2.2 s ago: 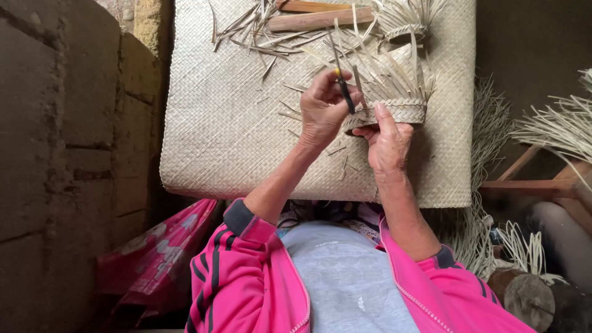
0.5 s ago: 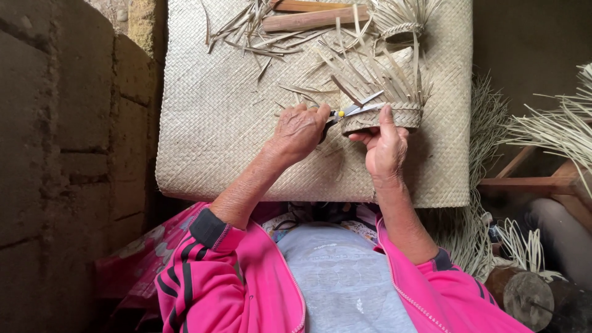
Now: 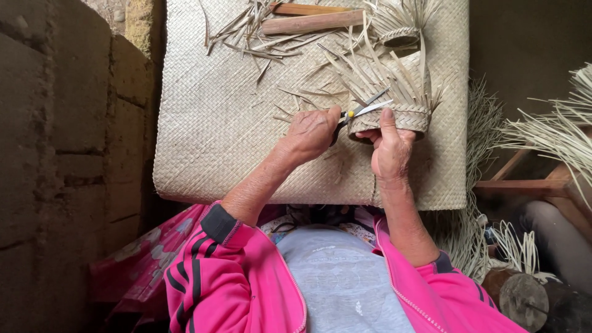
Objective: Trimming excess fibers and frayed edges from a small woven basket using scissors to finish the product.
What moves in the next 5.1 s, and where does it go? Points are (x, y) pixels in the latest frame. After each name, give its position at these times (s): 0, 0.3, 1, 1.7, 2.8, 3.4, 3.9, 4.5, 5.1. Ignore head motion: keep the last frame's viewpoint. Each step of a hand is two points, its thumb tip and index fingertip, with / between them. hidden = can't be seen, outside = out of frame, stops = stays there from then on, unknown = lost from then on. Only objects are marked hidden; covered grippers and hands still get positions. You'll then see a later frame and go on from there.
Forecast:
scissors with black handles and yellow pivot: (351, 115) (349, 113) (323, 81) (322, 91) (335, 111) (350, 140) (334, 136) (314, 154) (327, 144)
larger woven straw basket: (391, 100) (389, 98) (414, 82) (428, 105) (382, 117) (389, 126) (389, 121) stops
left hand: (329, 130)/(329, 127) (329, 132)/(328, 129) (340, 106)/(325, 89) (336, 113)/(337, 83) (359, 123)/(340, 105) (357, 140)/(353, 131) (360, 139)/(346, 125) (303, 177)/(301, 155) (310, 158)/(310, 143)
right hand: (389, 103)/(374, 118) (384, 100)/(370, 113) (377, 106)/(390, 94) (443, 109)/(427, 99) (365, 125)/(363, 125) (369, 137)/(364, 139) (364, 131)/(362, 132) (375, 134)/(377, 131) (380, 130)/(378, 136)

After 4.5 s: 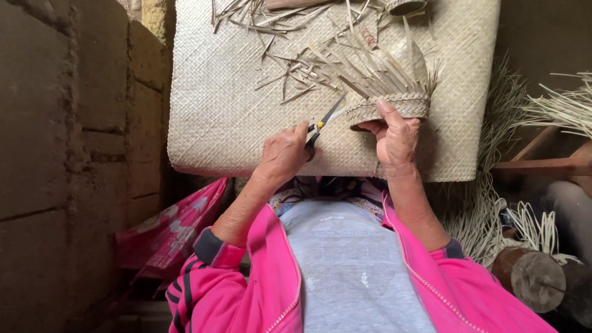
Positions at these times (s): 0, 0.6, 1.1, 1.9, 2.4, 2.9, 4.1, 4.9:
scissors with black handles and yellow pivot: (319, 126) (333, 116) (340, 109) (355, 97) (352, 87) (328, 70) (365, 85) (348, 81)
larger woven straw basket: (391, 89) (393, 86) (388, 85) (392, 75) (390, 62) (392, 65) (392, 68) (387, 68)
left hand: (309, 149)/(306, 127) (315, 130)/(315, 115) (328, 127)/(323, 107) (337, 121)/(340, 109) (340, 116)/(337, 110) (344, 92)/(341, 76) (357, 93)/(360, 72) (360, 85)/(349, 69)
right hand: (380, 104)/(382, 102) (383, 97)/(382, 103) (380, 103)/(380, 107) (375, 86)/(383, 83) (369, 72)/(371, 74) (376, 75)/(382, 71) (376, 75)/(376, 77) (361, 76)/(366, 71)

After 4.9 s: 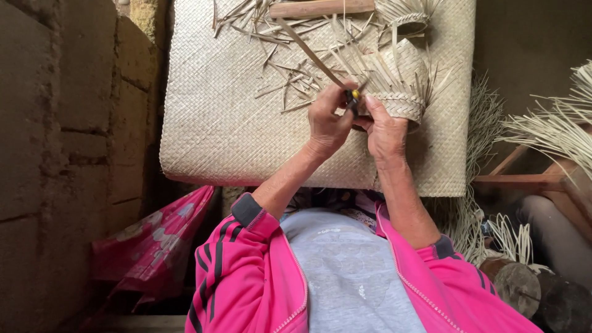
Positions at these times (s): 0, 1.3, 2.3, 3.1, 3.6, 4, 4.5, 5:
scissors with black handles and yellow pivot: (354, 96) (332, 108) (360, 99) (352, 96) (361, 62) (377, 79) (382, 91) (369, 71)
larger woven straw basket: (392, 86) (395, 86) (405, 82) (405, 77) (408, 82) (405, 81) (407, 85) (401, 89)
left hand: (366, 100)/(356, 85) (319, 129)/(316, 107) (342, 119)/(343, 109) (355, 127)/(341, 117) (381, 88)/(368, 58) (375, 92)/(371, 71) (383, 98)/(377, 77) (380, 88)/(370, 69)
right hand: (367, 92)/(371, 87) (377, 104)/(388, 89) (377, 97)/(391, 80) (375, 93)/(390, 80) (376, 98)/(391, 88) (380, 89)/(384, 89) (386, 98)/(386, 101) (385, 93)/(391, 88)

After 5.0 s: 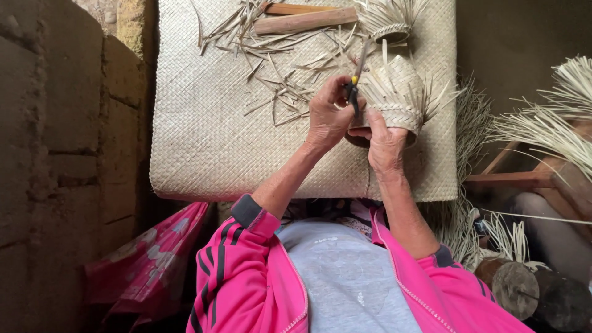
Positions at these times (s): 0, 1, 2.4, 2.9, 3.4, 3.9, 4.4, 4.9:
scissors with black handles and yellow pivot: (354, 82) (312, 121) (346, 115) (351, 109) (346, 102) (342, 70) (367, 95) (352, 81)
larger woven straw basket: (387, 99) (388, 101) (396, 96) (397, 88) (392, 76) (389, 90) (393, 93) (386, 98)
left hand: (366, 98)/(355, 81) (304, 147)/(295, 133) (328, 130)/(327, 123) (333, 127)/(333, 121) (332, 127)/(330, 123) (363, 96)/(347, 68) (373, 104)/(365, 84) (362, 102)/(353, 81)
right hand: (371, 104)/(377, 98) (375, 109)/(379, 103) (371, 114)/(383, 101) (371, 105)/(383, 89) (367, 91)/(376, 80) (363, 106)/(377, 95) (378, 100)/(375, 105) (366, 106)/(358, 107)

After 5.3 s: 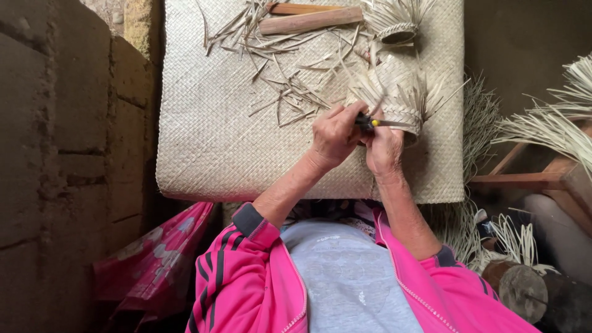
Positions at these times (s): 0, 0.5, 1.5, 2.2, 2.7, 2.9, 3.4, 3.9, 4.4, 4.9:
scissors with black handles and yellow pivot: (374, 123) (316, 126) (332, 126) (341, 122) (356, 117) (356, 111) (352, 108) (347, 81) (350, 82) (354, 98)
left hand: (361, 125)/(364, 108) (300, 145)/(301, 125) (310, 145)/(313, 131) (319, 137)/(325, 125) (335, 132)/(337, 127) (337, 130)/(337, 126) (335, 131)/(335, 128) (360, 112)/(353, 83) (369, 103)/(353, 79) (376, 112)/(353, 79)
right hand: (375, 104)/(369, 110) (374, 116)/(378, 111) (374, 118)/(379, 114) (369, 123)/(380, 110) (378, 118)/(393, 104) (376, 111)/(388, 99) (370, 101)/(381, 93) (376, 112)/(389, 103) (365, 112)/(377, 102) (380, 104)/(385, 97)

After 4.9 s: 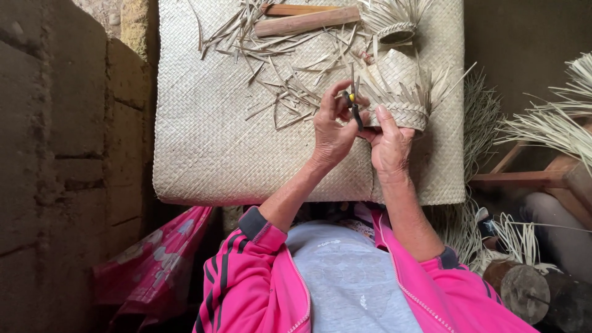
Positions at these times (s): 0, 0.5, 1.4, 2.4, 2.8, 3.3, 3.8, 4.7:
scissors with black handles and yellow pivot: (352, 99) (358, 98) (318, 123) (345, 117) (352, 114) (354, 111) (326, 77) (373, 105)
left hand: (374, 113)/(351, 80) (363, 105)/(351, 87) (301, 140)/(301, 127) (324, 132)/(330, 118) (332, 132)/(336, 120) (336, 129)/(335, 124) (347, 104)/(336, 82) (360, 112)/(364, 92)
right hand: (379, 105)/(384, 97) (372, 109)/(382, 101) (387, 114)/(388, 112) (383, 117)/(382, 120) (382, 119)/(383, 114) (381, 112)/(386, 104) (374, 110)/(379, 101) (383, 93)/(387, 97)

